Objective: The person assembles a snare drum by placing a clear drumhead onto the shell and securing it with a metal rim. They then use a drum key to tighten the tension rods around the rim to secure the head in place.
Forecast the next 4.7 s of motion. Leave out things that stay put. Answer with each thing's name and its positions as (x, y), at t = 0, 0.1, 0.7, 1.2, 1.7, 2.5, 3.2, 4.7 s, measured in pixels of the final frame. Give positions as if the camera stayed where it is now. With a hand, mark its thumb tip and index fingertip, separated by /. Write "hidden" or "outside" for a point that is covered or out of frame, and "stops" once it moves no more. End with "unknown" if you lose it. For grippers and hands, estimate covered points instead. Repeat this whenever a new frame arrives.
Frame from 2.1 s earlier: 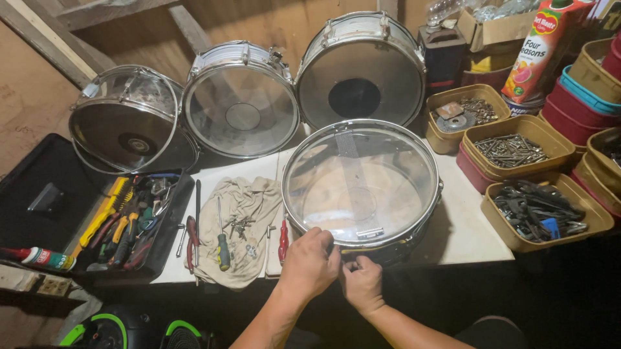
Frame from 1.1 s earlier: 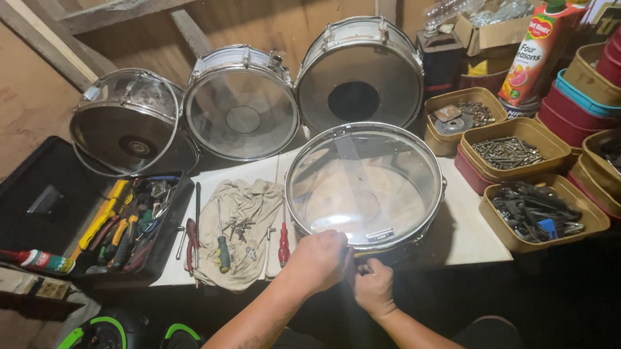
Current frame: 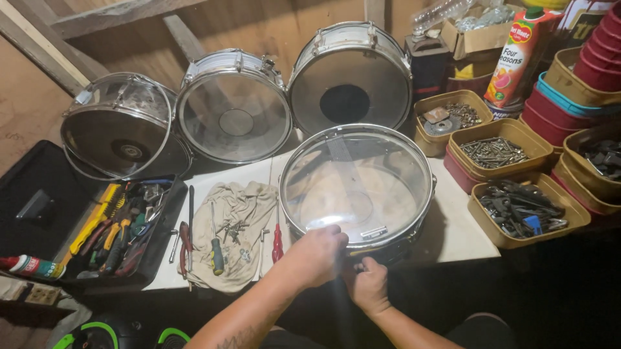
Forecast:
left hand: (336, 255)/(334, 257) (340, 255)/(333, 255) (343, 252)/(334, 251) (332, 259)/(334, 253) (346, 257)/(328, 255) (343, 259)/(339, 254) (345, 259)/(333, 253) (340, 275)/(334, 286)
right hand: (341, 266)/(361, 277) (342, 267)/(362, 280) (350, 268)/(361, 277) (352, 267)/(366, 278) (343, 263)/(362, 278) (342, 262)/(363, 279) (341, 262)/(363, 279) (357, 259)/(354, 263)

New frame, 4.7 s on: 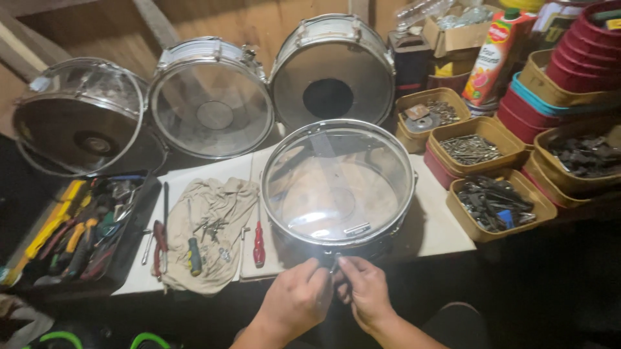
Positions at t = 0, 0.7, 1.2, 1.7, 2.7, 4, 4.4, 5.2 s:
left hand: (325, 277)/(319, 289) (407, 244)/(380, 231) (394, 224)/(391, 216) (397, 225)/(389, 218) (390, 227)/(390, 228) (386, 228)/(380, 228) (394, 228)/(381, 226) (387, 231)/(388, 225)
right hand: (341, 259)/(338, 263) (404, 230)/(402, 239) (393, 245)/(394, 235) (391, 242)/(394, 241) (397, 242)/(394, 242) stops

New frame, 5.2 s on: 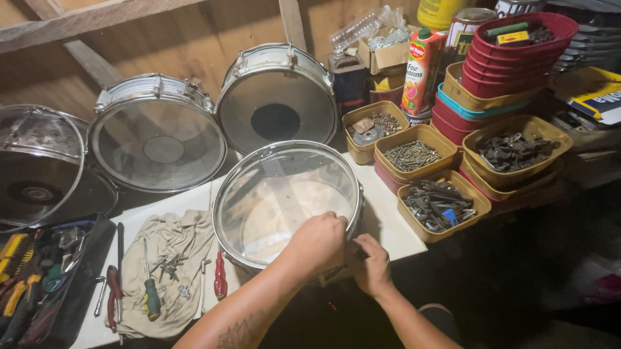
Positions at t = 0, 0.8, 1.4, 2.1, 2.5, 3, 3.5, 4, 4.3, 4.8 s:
left hand: (336, 245)/(336, 238) (348, 249)/(341, 246) (348, 253)/(345, 244) (343, 246)/(343, 243) (340, 248)/(343, 244) (350, 253)/(347, 247) (357, 261)/(351, 248) (267, 246)/(264, 237) (218, 285)/(219, 277) (226, 291)/(223, 283)

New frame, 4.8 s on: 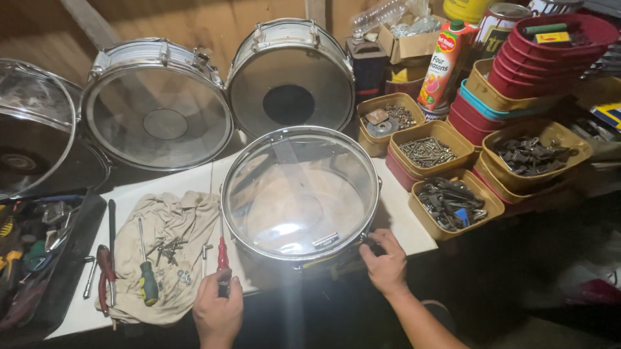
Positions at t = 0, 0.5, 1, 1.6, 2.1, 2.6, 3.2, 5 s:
left hand: (233, 281)/(230, 273) (235, 284)/(234, 278) (236, 286)/(233, 280) (267, 303)/(259, 288) outside unknown

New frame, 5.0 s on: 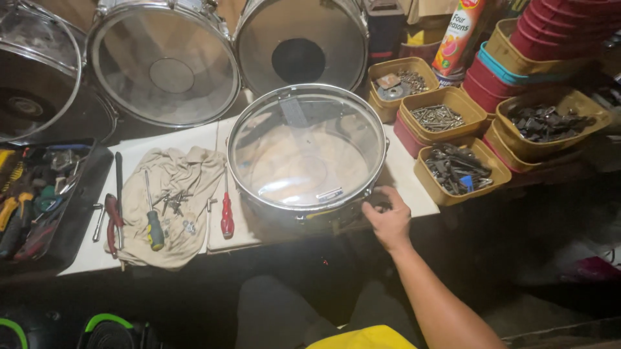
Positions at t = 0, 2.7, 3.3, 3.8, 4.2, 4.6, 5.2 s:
snare drum with clear head and chrome rim: (307, 150) (310, 153) (311, 157) (326, 181) (325, 175) stops
right hand: (367, 206)/(374, 194) (371, 203)/(375, 198) (377, 206)/(381, 196) (412, 174)/(412, 166) (411, 171)/(412, 160) stops

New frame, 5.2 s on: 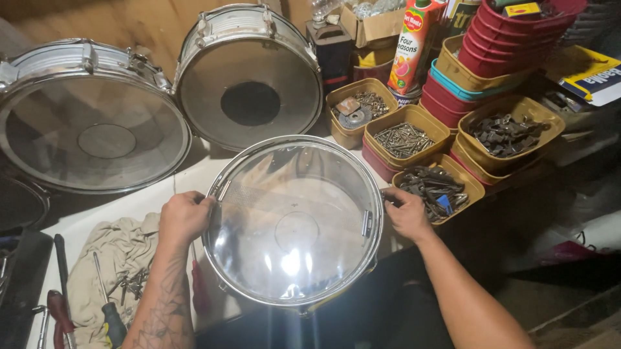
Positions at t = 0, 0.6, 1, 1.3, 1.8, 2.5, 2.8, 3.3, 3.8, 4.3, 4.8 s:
snare drum with clear head and chrome rim: (293, 221) (294, 222) (295, 223) (298, 223) (299, 223) (315, 221) (316, 222) (309, 219) (294, 220) (297, 216) (291, 205)
left hand: (210, 198)/(206, 202) (216, 202)/(208, 206) (218, 205)/(212, 210) (222, 206)/(215, 213) (222, 206)/(215, 211) (225, 217)/(224, 230) (223, 206)/(222, 232) (218, 225)/(224, 245) (242, 279)/(247, 282) (234, 292)/(251, 303) (243, 255)/(248, 266)
right hand: (384, 200)/(379, 191) (383, 199)/(380, 190) (386, 196)/(383, 187) (387, 196)/(384, 186) (387, 195)/(384, 185) (406, 257)/(395, 273) (383, 258)/(403, 281) (385, 234)/(391, 256) (301, 304)/(289, 336) (301, 275)/(310, 299) (317, 252)/(322, 274)

